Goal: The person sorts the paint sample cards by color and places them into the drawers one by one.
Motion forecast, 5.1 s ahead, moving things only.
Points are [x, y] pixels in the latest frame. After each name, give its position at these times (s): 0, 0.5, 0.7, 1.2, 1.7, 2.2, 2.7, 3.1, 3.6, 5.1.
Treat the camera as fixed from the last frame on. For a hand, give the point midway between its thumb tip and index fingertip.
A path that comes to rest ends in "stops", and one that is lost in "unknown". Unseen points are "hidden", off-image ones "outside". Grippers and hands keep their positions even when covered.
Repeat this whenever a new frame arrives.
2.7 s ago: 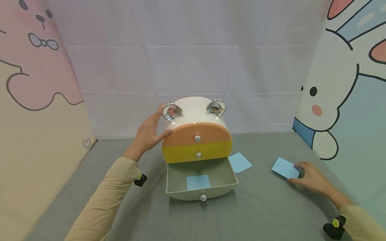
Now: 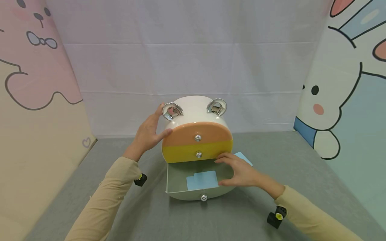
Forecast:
light blue paint sample card: [243, 159] [243, 159] [243, 159] [243, 159] [239, 161] [238, 162] [243, 159] [247, 150] [249, 148] [209, 178]
right hand: [216, 173] [235, 162] [244, 161] [245, 163] [241, 164] [244, 162] [252, 154] [258, 146] [260, 141] [214, 171]

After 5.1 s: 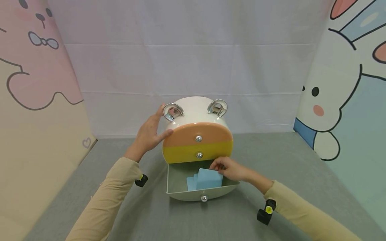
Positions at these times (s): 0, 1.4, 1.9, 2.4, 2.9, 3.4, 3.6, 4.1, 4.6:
light blue paint sample card: [209, 179] [207, 180] [207, 180] [207, 180] [207, 176] [205, 167] hidden hidden hidden
gray-green drawer with silver knob: [202, 181] [202, 181] [202, 181] [202, 181] [202, 178] [201, 173] [200, 170] [199, 166] [199, 166]
right hand: [214, 172] [213, 192] [206, 201] [205, 198] [205, 192] [202, 182] [201, 178] [199, 170] unknown

